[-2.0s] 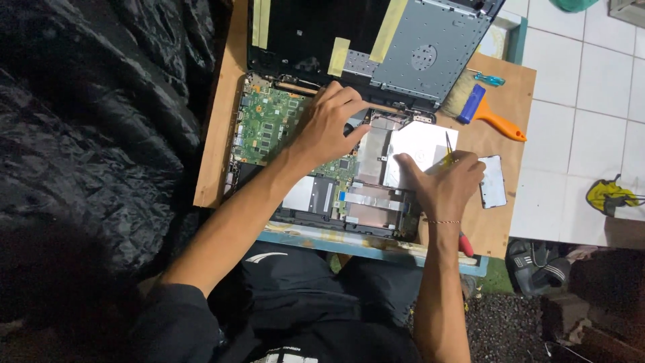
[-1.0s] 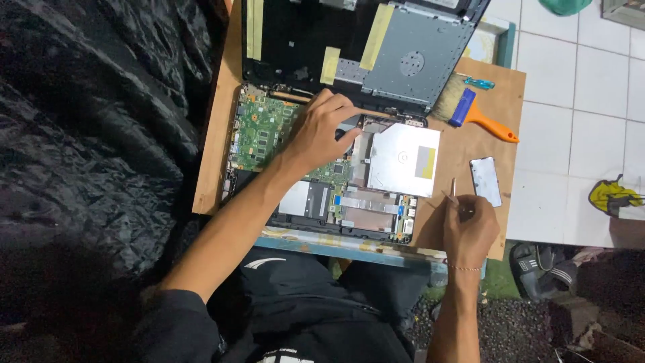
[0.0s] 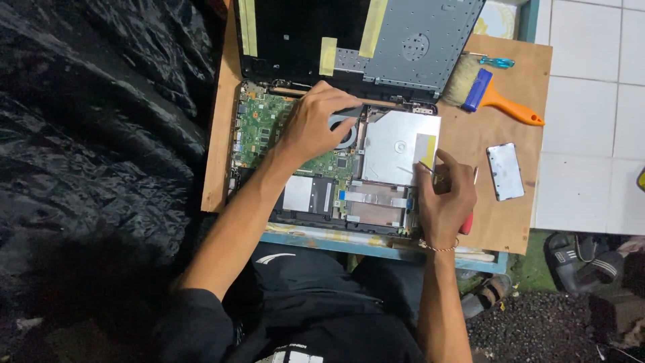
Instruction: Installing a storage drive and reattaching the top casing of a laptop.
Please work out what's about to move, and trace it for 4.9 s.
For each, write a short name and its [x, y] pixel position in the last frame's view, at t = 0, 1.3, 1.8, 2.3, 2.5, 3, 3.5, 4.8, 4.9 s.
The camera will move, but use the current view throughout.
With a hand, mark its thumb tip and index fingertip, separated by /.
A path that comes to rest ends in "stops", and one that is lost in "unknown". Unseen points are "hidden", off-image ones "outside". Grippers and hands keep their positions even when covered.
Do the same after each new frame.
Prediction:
small yellow-handled screwdriver: [435, 176] [426, 181] [500, 212] [436, 194] [439, 183] [398, 173] [398, 182] [390, 147] [390, 147]
left hand: [352, 120]/[360, 107] [350, 151]/[362, 111] [357, 152]/[364, 112] [357, 143]/[362, 113] [355, 128]/[361, 109] [381, 155]/[382, 152] [375, 155]/[379, 149] [364, 133]/[367, 125] [363, 133]/[366, 125]
right hand: [421, 163]/[440, 152] [416, 165]/[431, 154] [506, 189]/[478, 174] [436, 191]/[426, 183] [442, 181]/[435, 176] [384, 147]/[389, 149] [377, 156]/[375, 157] [391, 152]/[387, 143] [392, 150]/[387, 142]

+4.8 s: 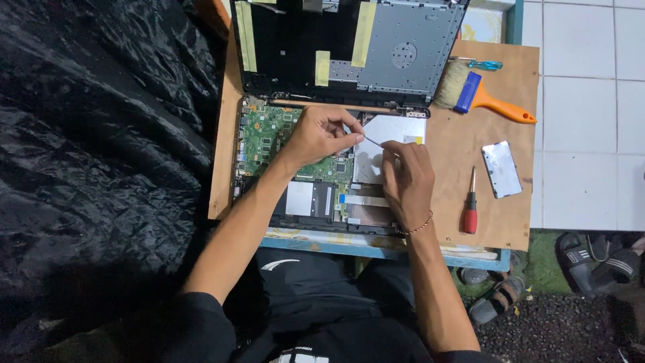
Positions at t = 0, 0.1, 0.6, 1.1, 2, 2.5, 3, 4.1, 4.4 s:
small yellow-handled screwdriver: [385, 148] [385, 148] [386, 147] [372, 160] hidden hidden hidden [343, 155] hidden
left hand: [359, 137]/[362, 129] [359, 137]/[362, 129] [354, 143]/[354, 129] [355, 144]/[352, 134] [350, 137]/[346, 133] [353, 142]/[348, 136] stops
right hand: [386, 153]/[382, 145] [387, 152]/[382, 144] [396, 151]/[385, 139] [378, 163]/[374, 155] [346, 154]/[341, 149] [349, 148]/[335, 128] [350, 144]/[340, 127] [344, 159]/[331, 126] [335, 145]/[340, 131]

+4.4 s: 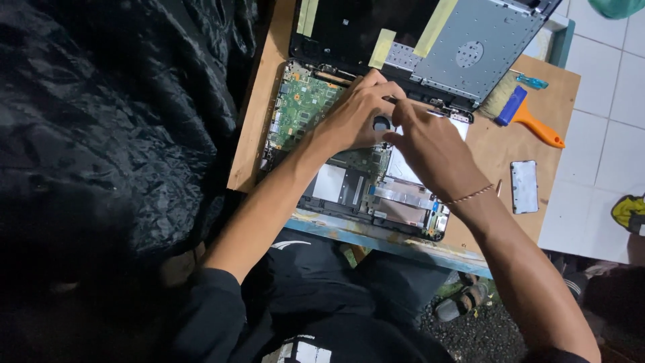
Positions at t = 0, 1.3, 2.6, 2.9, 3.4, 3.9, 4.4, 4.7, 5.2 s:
small yellow-handled screwdriver: hidden hidden [541, 190] [568, 185] [510, 167] [514, 89] [519, 95] [526, 98] [523, 99]
small shiny metal plate: [524, 187] [524, 187] [527, 183] [520, 183] [475, 172] [485, 184] stops
red keyboard top casing: [411, 38] [411, 38] [411, 38] [411, 38] [411, 38] [428, 15] [423, 28] stops
left hand: [394, 133]/[388, 128] [397, 131]/[390, 126] [402, 116]/[403, 115] [401, 110]/[399, 111] [371, 60]/[372, 61] [317, 39]/[295, 5] [319, 35]/[308, 6] [316, 36]/[313, 9] [305, 19]/outside
right hand: [387, 136]/[395, 122] [403, 144]/[405, 135] [516, 197]/[535, 206] [546, 184]/[547, 198] [499, 175]/[508, 180] [489, 96]/[518, 74] [498, 98]/[526, 79] stops

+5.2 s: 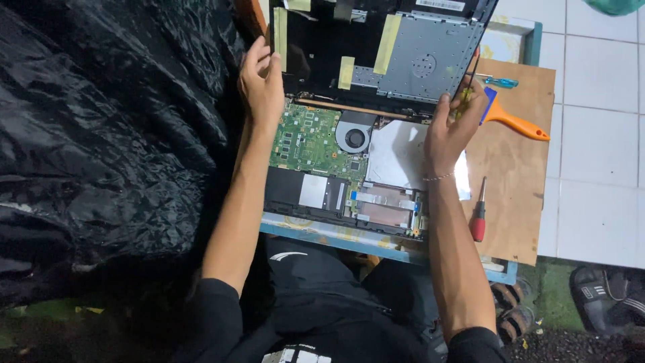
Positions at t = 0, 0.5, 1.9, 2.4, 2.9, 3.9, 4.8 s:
small yellow-handled screwdriver: [468, 93] [471, 95] [482, 102] [498, 101] [498, 97] [483, 97] [499, 129]
red keyboard top casing: [375, 48] [376, 47] [376, 51] [372, 73] [375, 59] [375, 52] [372, 95]
left hand: [274, 56]/[262, 38] [271, 56]/[269, 40] [270, 69]/[259, 52] [252, 74]/[261, 66] [262, 55]/[263, 66] [268, 76]/[266, 64] [260, 96]/[255, 87]
right hand: [448, 96]/[465, 77] [451, 96]/[469, 76] [462, 91]/[465, 91] [485, 101]/[480, 101] [481, 94]/[477, 102] [465, 92]/[463, 105] [444, 130]/[477, 135]

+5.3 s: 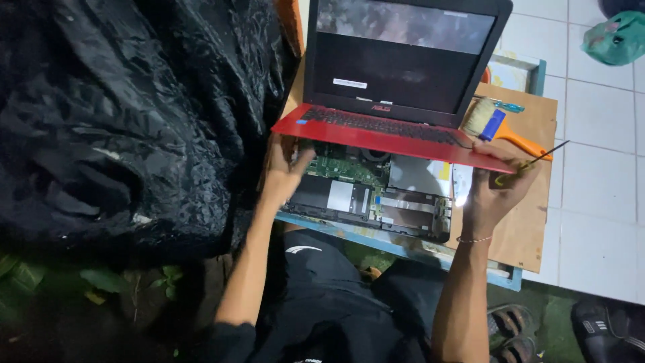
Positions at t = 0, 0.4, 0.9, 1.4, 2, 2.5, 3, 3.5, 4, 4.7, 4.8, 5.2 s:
silver optical drive: [420, 176] [420, 176] [432, 157] [433, 146] [439, 141] [437, 180] [438, 153] [438, 132] stops
small yellow-handled screwdriver: [526, 165] [512, 184] [537, 133] [542, 112] [541, 119] [540, 168] [544, 125] [543, 109] [530, 93] [500, 117] [496, 121] [480, 133]
red keyboard top casing: [388, 136] [385, 146] [397, 121] [402, 104] [395, 108] [386, 149] [398, 123] [401, 116] [406, 102] [403, 100] stops
opened ASUS laptop: [368, 179] [367, 188] [377, 163] [379, 149] [379, 146] [372, 185] [376, 169] [378, 157] [383, 151] [374, 149] stops
left hand: [311, 151]/[285, 125] [345, 214]/[351, 209] [360, 196]/[326, 185] [342, 179]/[279, 133] [340, 170]/[285, 131] [312, 192]/[296, 168] [325, 190]/[305, 131] [325, 180]/[291, 117] [317, 182]/[332, 82] [310, 182]/[326, 84] stops
right hand: [480, 155]/[502, 150] [475, 180]/[492, 167] [490, 132]/[514, 143] [496, 112]/[522, 98] [492, 116]/[519, 124] [486, 168]/[519, 174] [503, 129]/[525, 141] [510, 109]/[518, 120] [507, 116]/[511, 115] [516, 153]/[513, 172] [499, 156]/[502, 162] [544, 148]/[547, 163]

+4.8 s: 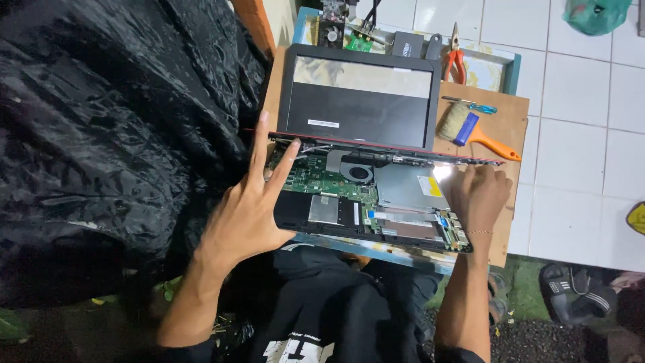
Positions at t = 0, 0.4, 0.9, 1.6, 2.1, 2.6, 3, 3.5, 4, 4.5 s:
small yellow-handled screwdriver: [466, 154] [451, 165] stops
red keyboard top casing: [375, 149] [371, 151] [373, 150] [374, 150] [372, 151] [374, 156] [371, 158] [364, 171] stops
left hand: [290, 227]/[298, 142] [289, 224]/[296, 144] [288, 220]/[296, 142] [313, 231]/[301, 141] [287, 220]/[299, 147] [301, 224]/[301, 149] [297, 228]/[302, 158] [292, 222]/[296, 183] [301, 228]/[292, 183] [309, 227]/[294, 181]
right hand: [472, 169]/[475, 172] [509, 176]/[511, 189] [426, 190]/[425, 167] [442, 169]/[449, 150] [454, 196]/[458, 206] [349, 184]/[332, 174] [332, 189]/[337, 181] [333, 189]/[341, 184] [332, 192]/[335, 186] [346, 205]/[331, 200]

